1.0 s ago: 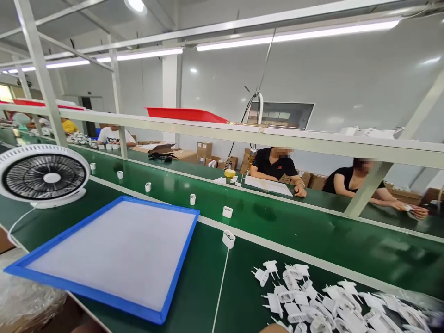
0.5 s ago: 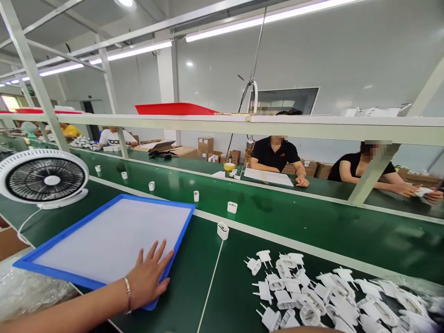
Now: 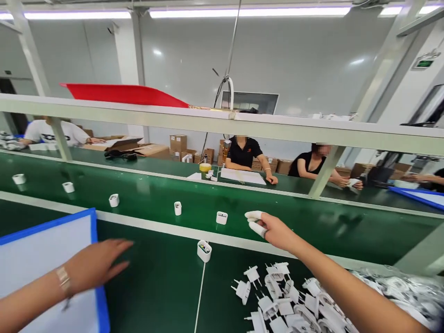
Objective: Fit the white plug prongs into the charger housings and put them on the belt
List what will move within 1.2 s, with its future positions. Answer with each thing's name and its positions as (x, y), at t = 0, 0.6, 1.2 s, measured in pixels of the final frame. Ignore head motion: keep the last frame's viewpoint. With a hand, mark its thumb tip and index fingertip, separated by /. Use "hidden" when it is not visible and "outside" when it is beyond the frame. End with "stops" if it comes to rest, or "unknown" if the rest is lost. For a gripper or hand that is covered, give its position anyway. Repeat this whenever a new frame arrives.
white charger housing: (221, 217) (229, 218) (218, 248)
white charger housing: (114, 200) (114, 200) (159, 203)
left hand: (119, 265)/(128, 249) (163, 206)/(164, 202) (163, 205)/(162, 199)
right hand: (251, 229)/(243, 219) (236, 228)/(233, 219) (235, 263)/(228, 255)

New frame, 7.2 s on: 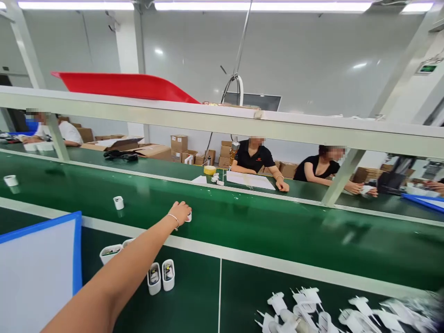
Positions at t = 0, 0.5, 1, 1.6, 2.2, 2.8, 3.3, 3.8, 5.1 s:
white charger housing: (188, 216) hidden outside outside outside outside (226, 257) (317, 274) (317, 274)
white charger housing: (119, 203) (119, 203) (119, 203) (119, 203) (119, 203) (119, 203) (119, 203) (189, 219) outside
white plug prong cap: hidden hidden outside outside outside outside (227, 251) (320, 266) (320, 266)
left hand: (188, 220)/(190, 216) outside/(157, 308) outside outside outside outside (218, 243)/(216, 240) (195, 223)/(190, 214) outside

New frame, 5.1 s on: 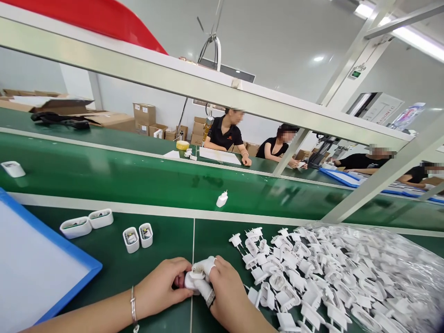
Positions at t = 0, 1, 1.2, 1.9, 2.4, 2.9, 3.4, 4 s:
white charger housing: (131, 240) (131, 240) (131, 240) (131, 240) (131, 240) (131, 240) (131, 240) (202, 281)
white charger housing: (146, 235) (146, 235) (148, 236) (198, 280) (198, 278) (185, 200) (194, 197) (194, 197)
white charger housing: (191, 281) (193, 194) (204, 196) stops
white plug prong cap: (197, 275) (194, 189) (213, 192) stops
white plug prong cap: hidden (234, 245) (235, 251) (210, 273) (202, 273) (188, 195) (197, 190) (197, 190)
white plug prong cap: hidden hidden hidden hidden hidden hidden (222, 252) (215, 264)
left hand: (190, 294)/(187, 289) (171, 205)/(169, 197) (141, 241)/(151, 231) (193, 288)/(195, 283) (193, 288)/(195, 285) (176, 206)/(177, 203) (144, 231)/(155, 217) (196, 293)/(199, 282)
right hand: (206, 294)/(199, 283) (229, 253)/(222, 239) (232, 243)/(222, 238) (200, 271)/(196, 267) (204, 283)/(199, 277) (265, 266)/(250, 262) (231, 256)/(237, 257) (211, 263)/(213, 263)

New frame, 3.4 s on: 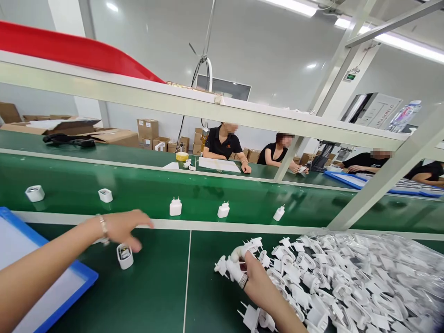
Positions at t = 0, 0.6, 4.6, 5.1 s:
white charger housing: (125, 256) (191, 296) (249, 212) (249, 212)
white plug prong cap: (222, 266) (210, 281) (251, 207) (251, 207)
left hand: (139, 245)/(151, 230) (190, 312)/(194, 299) unknown
right hand: (227, 270)/(233, 271) (204, 278)/(208, 278) unknown

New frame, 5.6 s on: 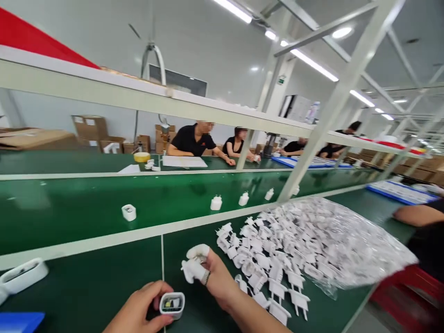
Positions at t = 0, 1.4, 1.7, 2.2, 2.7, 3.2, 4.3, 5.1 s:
white charger housing: hidden (162, 285) (139, 216) (162, 212) stops
white charger housing: (129, 212) (129, 212) (129, 212) (184, 206) (170, 298) (165, 295) (171, 292) (136, 214)
white plug prong cap: (189, 270) (163, 276) (139, 210) (162, 206) stops
white plug prong cap: hidden hidden (222, 238) (215, 241) (181, 272) (174, 283) (173, 283) (135, 207)
white plug prong cap: hidden hidden hidden hidden hidden hidden (216, 256) (205, 250)
right hand: (184, 265)/(188, 259) (193, 277)/(189, 260) (233, 247)/(224, 247) (211, 252)/(211, 249) (178, 276)/(180, 266) (181, 288)/(178, 283) (227, 266)/(215, 263) (208, 256)/(200, 246)

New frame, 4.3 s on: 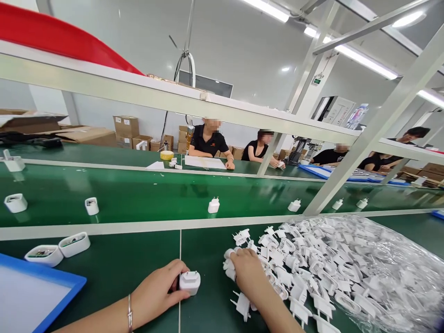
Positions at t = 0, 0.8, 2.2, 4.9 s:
white charger housing: (189, 283) (160, 205) (184, 203) (184, 203)
white charger housing: (92, 205) (92, 205) (187, 286) hidden
white plug prong cap: (190, 276) (160, 199) (180, 200) (180, 200)
white plug prong cap: (232, 259) (221, 251) (195, 276) hidden
left hand: (185, 295)/(187, 283) (155, 202)/(152, 199) (190, 295)/(187, 290) unknown
right hand: (243, 272)/(230, 266) (224, 257)/(216, 245) (203, 290)/(198, 282) unknown

